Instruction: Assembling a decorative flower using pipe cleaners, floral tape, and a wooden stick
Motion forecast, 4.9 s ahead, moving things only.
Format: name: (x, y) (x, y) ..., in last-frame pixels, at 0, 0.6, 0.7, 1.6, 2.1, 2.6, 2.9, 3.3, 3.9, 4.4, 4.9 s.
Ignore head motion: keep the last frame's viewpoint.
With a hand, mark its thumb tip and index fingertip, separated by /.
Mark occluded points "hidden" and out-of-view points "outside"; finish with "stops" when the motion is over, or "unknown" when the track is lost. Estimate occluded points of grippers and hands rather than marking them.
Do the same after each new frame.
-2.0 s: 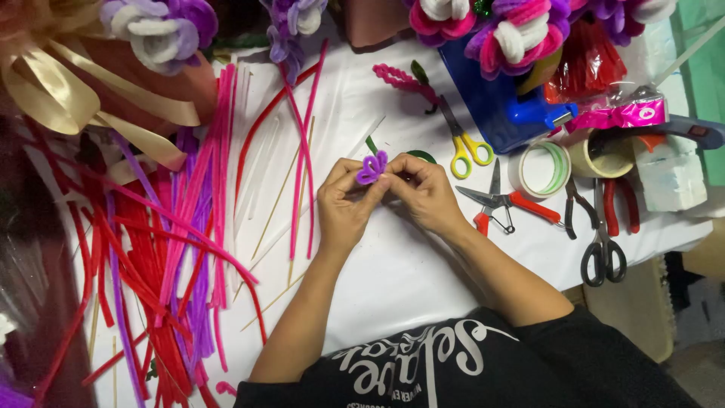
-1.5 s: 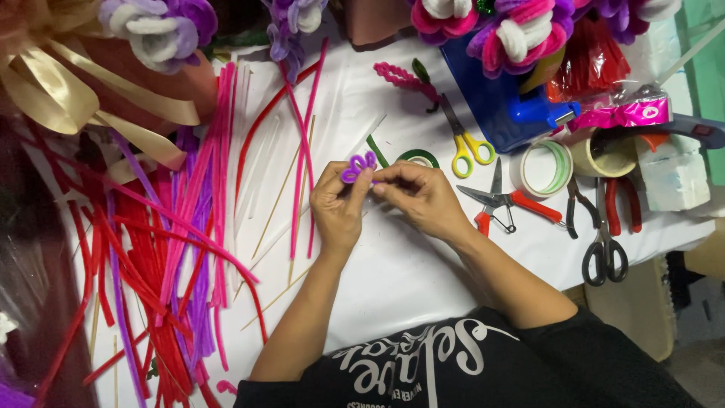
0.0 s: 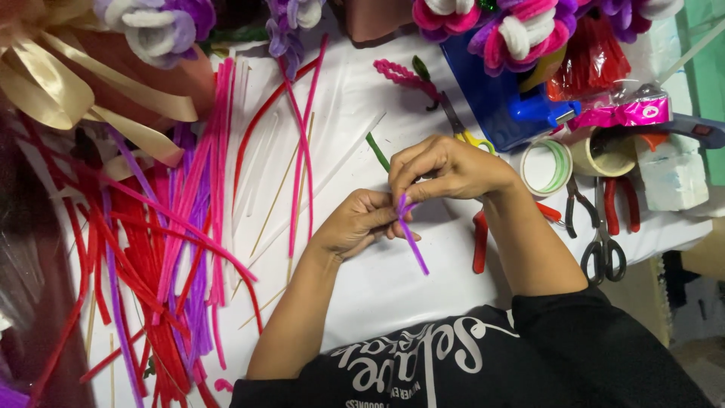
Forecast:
purple pipe cleaner flower: (404, 209) (393, 177) (387, 172) (377, 219) (351, 218) (380, 217) (358, 162) (341, 159) (354, 178) stops
white pipe cleaner: (263, 165) (263, 165) (263, 165) (263, 165) (263, 165) (247, 169) (315, 143) (369, 184) (349, 165) (338, 166) (342, 175)
left hand: (404, 209)/(407, 214) (390, 185)/(401, 186) (388, 181)/(398, 181) (375, 231)/(374, 236) (344, 228)/(354, 237) (377, 227)/(370, 233) (362, 171)/(353, 169) (353, 174)/(361, 175) (340, 166)/(340, 176) (329, 171)/(333, 173) (333, 165)/(336, 163)
right hand: (399, 205)/(398, 209) (398, 158)/(375, 135) (397, 172)/(381, 134) (342, 156)/(343, 155) (266, 137)/(269, 130) (280, 132)/(281, 127) (367, 137)/(368, 138) (399, 177)/(394, 182) (385, 162)/(378, 162) (354, 186)/(348, 182) (347, 196)/(342, 191)

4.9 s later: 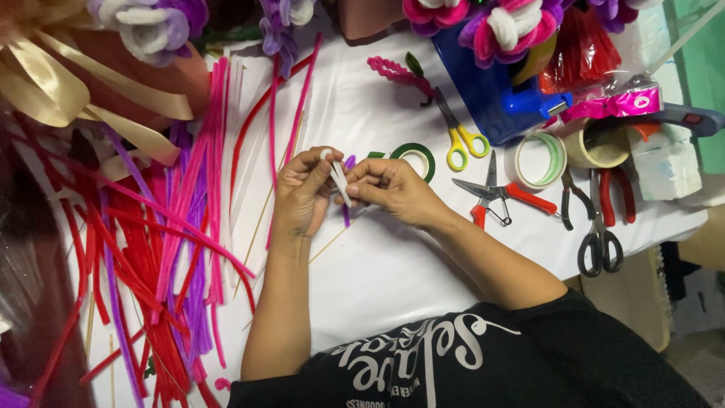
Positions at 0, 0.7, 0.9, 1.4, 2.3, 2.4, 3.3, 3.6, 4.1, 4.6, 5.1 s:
white pipe cleaner: (336, 170) (337, 171) (338, 169) (352, 178) (372, 187) (373, 187) (310, 152) (318, 162) (347, 162) (355, 160) (362, 162)
red-handled snips: (494, 193) (487, 192) (486, 205) (450, 228) (394, 211) (394, 212) (445, 207) (462, 204) (471, 199) stops
left hand: (328, 162)/(331, 159) (325, 159)/(335, 155) (328, 158)/(338, 155) (348, 169)/(349, 155) (376, 192)/(360, 151) (377, 191)/(361, 150) (309, 148)/(301, 132) (308, 149)/(302, 134) (342, 160)/(335, 148) (310, 152)/(306, 132) (348, 160)/(346, 159)
right hand: (343, 191)/(338, 187) (457, 247)/(500, 187) (466, 254)/(500, 197) (499, 279)/(445, 229) (413, 262)/(386, 215) (405, 263)/(381, 219) (461, 257)/(451, 201) (462, 243)/(470, 190) (365, 177)/(361, 173) (376, 162)/(372, 160) (381, 149)/(380, 150)

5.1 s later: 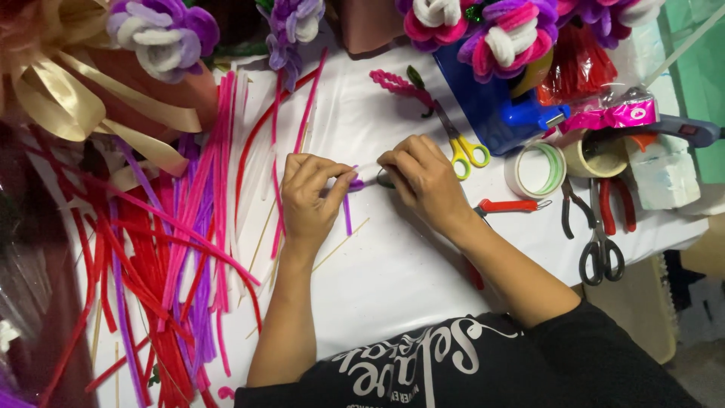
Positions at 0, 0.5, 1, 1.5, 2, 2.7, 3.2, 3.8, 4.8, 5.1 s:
white pipe cleaner: (367, 175) (364, 184) (367, 192) (369, 195) (360, 179) (356, 178) (353, 175) (358, 171) (355, 178) (360, 183)
left hand: (354, 172)/(352, 171) (360, 191)/(360, 188) (361, 202)/(364, 197) (364, 198)/(368, 201) (356, 182)/(362, 182) (358, 181)/(359, 175) (362, 179)/(352, 165) (354, 169)/(353, 164) (356, 175)/(357, 181) (360, 181)/(360, 184)
right hand: (385, 162)/(385, 163) (373, 178)/(373, 178) (385, 185)/(380, 183) (380, 191)/(378, 191) (369, 186)/(367, 185) (363, 185)/(360, 175) (372, 178)/(362, 169) (366, 173)/(361, 168) (364, 176)/(364, 174) (365, 182)/(365, 176)

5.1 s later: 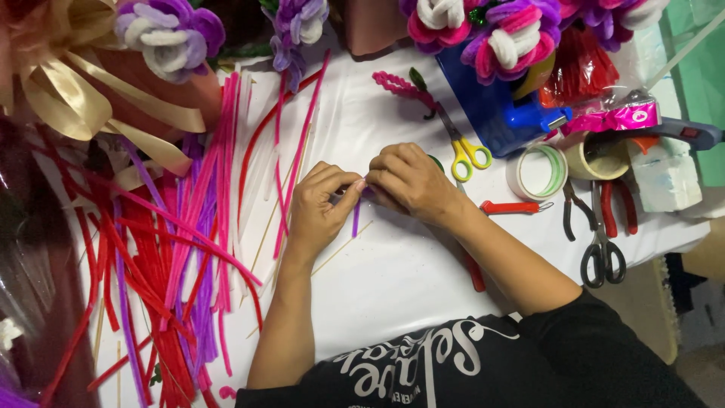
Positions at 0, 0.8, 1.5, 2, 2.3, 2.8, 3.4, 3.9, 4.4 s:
purple pipe cleaner flower: (364, 195) (364, 195) (364, 195) (365, 171) (378, 170) (375, 173) (372, 175) (367, 184) (366, 184)
white pipe cleaner: (364, 182) (356, 179) (379, 172) (383, 180) (378, 171) (374, 174) (369, 177) (363, 187) (362, 189)
left hand: (363, 180)/(364, 184) (359, 176)/(355, 183) (348, 167)/(353, 159) (367, 179)/(358, 173) (382, 191)/(370, 174) (377, 189)/(366, 168) (374, 189)/(367, 183) (367, 191)/(363, 183) (371, 198)/(368, 191)
right hand: (369, 181)/(368, 175) (363, 179)/(367, 175) (384, 170)/(382, 168) (387, 186)/(386, 182) (377, 179)/(379, 177) (376, 184)/(380, 183) (370, 186)/(374, 188) (366, 195)/(371, 191) (367, 200)/(373, 198)

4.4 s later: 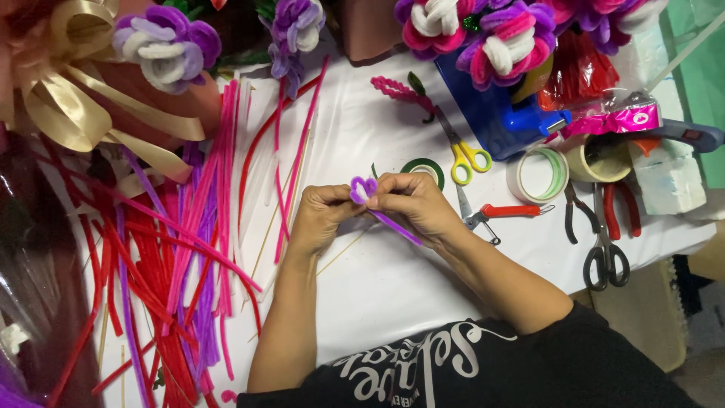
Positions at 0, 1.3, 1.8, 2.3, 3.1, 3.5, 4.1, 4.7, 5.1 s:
purple pipe cleaner flower: (362, 190) (340, 174) (334, 177) (340, 176) (339, 175) (340, 178) (351, 173) (365, 183) (366, 192)
left hand: (370, 203)/(367, 196) (349, 182)/(351, 174) (345, 183)/(345, 175) (350, 182)/(345, 177) (348, 182)/(344, 173) (352, 185)/(351, 177) (353, 179)/(356, 182) (358, 181)/(362, 187) (360, 189)/(365, 200)
right hand: (366, 205)/(371, 203) (365, 189)/(363, 193) (346, 188)/(348, 182) (357, 182)/(354, 179) (357, 194)/(363, 165) (359, 195)/(355, 182) (373, 178)/(365, 178) (373, 186)/(363, 182) (374, 192)/(365, 192)

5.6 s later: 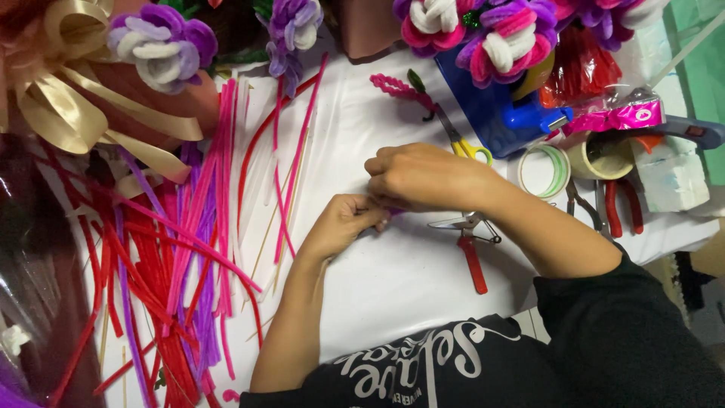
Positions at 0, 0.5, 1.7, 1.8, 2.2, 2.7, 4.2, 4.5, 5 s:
purple pipe cleaner flower: (394, 210) (383, 177) (385, 181) (386, 182) (386, 175) (364, 176) (350, 170) (353, 171) (362, 180)
left hand: (389, 214)/(387, 220) (378, 189)/(382, 189) (379, 192)/(383, 199) (381, 193)/(384, 201) (377, 182)/(374, 177) (370, 181)/(368, 173) (357, 176)/(357, 183) (362, 178)/(360, 192) (368, 186)/(370, 188)
right hand: (383, 201)/(390, 195) (385, 191)/(387, 188) (387, 191)/(382, 188) (388, 192)/(383, 189) (389, 190)/(383, 187) (379, 178)/(376, 176) (362, 191)/(366, 181) (369, 187)/(368, 180) (371, 194)/(367, 197)

